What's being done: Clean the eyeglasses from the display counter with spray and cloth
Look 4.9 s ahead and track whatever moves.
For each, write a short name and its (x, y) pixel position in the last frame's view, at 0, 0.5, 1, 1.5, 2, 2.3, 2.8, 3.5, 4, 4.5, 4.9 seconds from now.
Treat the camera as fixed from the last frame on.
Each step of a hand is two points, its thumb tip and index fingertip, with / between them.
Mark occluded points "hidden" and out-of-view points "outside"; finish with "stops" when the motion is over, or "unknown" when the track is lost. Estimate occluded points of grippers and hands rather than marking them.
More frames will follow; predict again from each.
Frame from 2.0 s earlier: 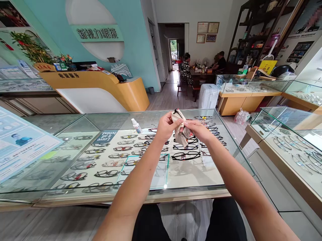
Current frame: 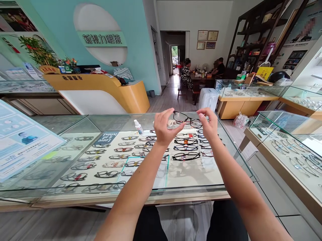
black-framed eyeglasses: (188, 120) (174, 71) (186, 70) (184, 69) (180, 68) (180, 68) (182, 69) (186, 71) (180, 73) (181, 70) (181, 73)
beige cleaning cloth: (171, 124) (145, 88) (152, 90) (153, 89) (151, 90) (152, 90) (152, 89) (153, 85) (151, 91) (151, 89) (157, 91)
left hand: (187, 123)/(174, 110) (170, 82)/(139, 63) (175, 83)/(152, 62) (172, 83)/(152, 60) (170, 81)/(143, 58) (171, 81)/(147, 59) (172, 80)/(153, 63) (173, 77)/(162, 71) (174, 81)/(154, 66) (171, 81)/(151, 63) (174, 84)/(154, 65)
right hand: (199, 114)/(196, 115) (191, 89)/(206, 64) (204, 84)/(219, 51) (205, 81)/(215, 53) (202, 82)/(210, 59) (203, 83)/(211, 58) (203, 81)/(210, 65) (206, 81)/(211, 61) (202, 84)/(203, 70) (203, 82)/(205, 64) (200, 85)/(203, 69)

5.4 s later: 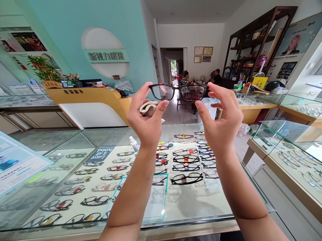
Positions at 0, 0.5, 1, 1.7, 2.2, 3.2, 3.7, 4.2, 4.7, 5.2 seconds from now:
black-framed eyeglasses: (178, 92) (180, 93) (181, 96) (174, 94) (179, 98) (184, 100) (180, 100) (184, 99) (179, 123) (190, 132)
beige cleaning cloth: (148, 107) (154, 109) (156, 112) (150, 110) (158, 116) (159, 118) (153, 120) (174, 142) (172, 161) (163, 152)
left hand: (167, 99)/(151, 84) (172, 100)/(155, 88) (176, 104)/(156, 92) (168, 102)/(147, 87) (176, 106)/(148, 91) (178, 107)/(155, 92) (177, 105)/(149, 89) (170, 96)/(178, 104) (181, 121)/(182, 135) (163, 128)/(169, 136)
right hand: (202, 102)/(205, 82) (198, 103)/(203, 86) (196, 104)/(200, 93) (191, 107)/(197, 85) (208, 96)/(204, 90) (214, 95)/(208, 90) (207, 96)/(205, 100) (187, 112)/(185, 103) (182, 136)/(179, 133) (190, 143)/(189, 143)

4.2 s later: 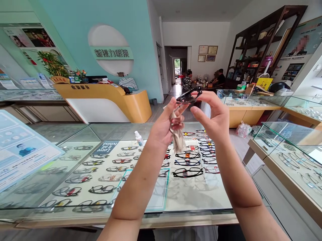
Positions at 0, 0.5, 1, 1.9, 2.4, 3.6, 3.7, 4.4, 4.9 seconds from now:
black-framed eyeglasses: (189, 96) (182, 120) (192, 129) (185, 146) stops
beige cleaning cloth: (178, 136) (175, 155) (166, 146) (160, 145) (160, 144) (167, 153) (171, 154) (173, 142) (172, 143)
left hand: (176, 93)/(183, 102) (185, 118)/(185, 130) (167, 124)/(172, 132) (157, 122)/(162, 130) (157, 123)/(162, 130) (178, 134)/(174, 137) (180, 134)/(178, 138) (186, 141)/(181, 143) (185, 140)/(181, 145)
right hand: (191, 109)/(190, 100) (185, 130)/(183, 127) (192, 138)/(192, 138) (191, 141)/(189, 144) (190, 143)/(191, 145) (189, 136)/(183, 133) (188, 137)/(182, 133) (183, 137)/(182, 139) (185, 140)/(186, 142)

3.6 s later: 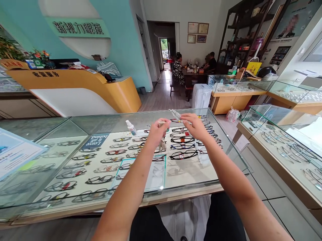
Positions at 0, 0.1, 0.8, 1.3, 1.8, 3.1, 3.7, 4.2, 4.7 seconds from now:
clear-framed eyeglasses: (177, 115) (173, 117) (175, 118) (177, 120) (179, 124) (191, 111) (192, 110) stops
beige cleaning cloth: (163, 139) (166, 140) (168, 128) (167, 129) (157, 123) (158, 137) (121, 160) (120, 159) (119, 157)
small white spray bottle: (131, 128) (131, 128) (131, 128) (131, 128) (131, 128) (131, 128) (131, 128) (131, 126) (166, 119)
left hand: (171, 120)/(168, 123) (174, 120)/(172, 124) (181, 126)/(175, 129) (179, 125)/(176, 131) (161, 118)/(163, 119) (163, 123)/(160, 125) (125, 145)/(122, 143) (139, 127)/(136, 127) (160, 106)/(168, 120)
right hand: (183, 122)/(177, 120) (182, 123)/(176, 119) (177, 122)/(176, 125) (179, 125)/(180, 127) (182, 126)/(184, 128) (192, 112)/(191, 113) (193, 112)/(193, 113) (195, 114)/(195, 115) (195, 114)/(196, 116)

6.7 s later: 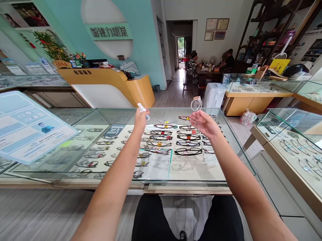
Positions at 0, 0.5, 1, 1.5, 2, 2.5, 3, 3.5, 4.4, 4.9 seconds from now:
beige cleaning cloth: (129, 145) (129, 145) (125, 151) (125, 151) (124, 138) (188, 119) (190, 121) (194, 120) (192, 129) (187, 128)
small white spray bottle: (143, 112) (134, 123) stops
left hand: (148, 112)/(146, 110) (141, 122)/(138, 120) (136, 132)/(130, 131) (136, 138)/(132, 141) (128, 124)/(126, 128) (175, 107)/(171, 113) (182, 116)/(180, 120) (189, 128)/(189, 129) (193, 122)/(194, 124) (195, 121)/(193, 121)
right hand: (199, 110)/(196, 114) (198, 111)/(197, 114) (198, 112)/(197, 115) (197, 112)/(196, 116) (198, 112)/(196, 115) (203, 109)/(200, 111) (198, 110)/(197, 113) (199, 110)/(198, 112) (195, 113)/(194, 117) (192, 115)/(192, 119)

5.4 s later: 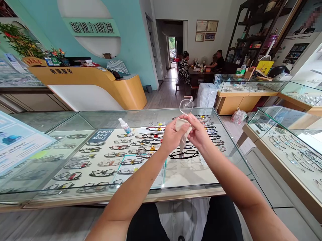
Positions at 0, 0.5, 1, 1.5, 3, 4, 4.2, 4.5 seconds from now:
beige cleaning cloth: (183, 131) (180, 130) (181, 129) (182, 129) (183, 131) (182, 132) (184, 130) (173, 128)
left hand: (190, 124)/(188, 122) (187, 121)/(186, 123) (186, 121)/(186, 121) (185, 120)/(186, 122) (184, 120)/(185, 124) (182, 120)/(186, 125) (180, 119)/(185, 126) (166, 112)/(174, 120)

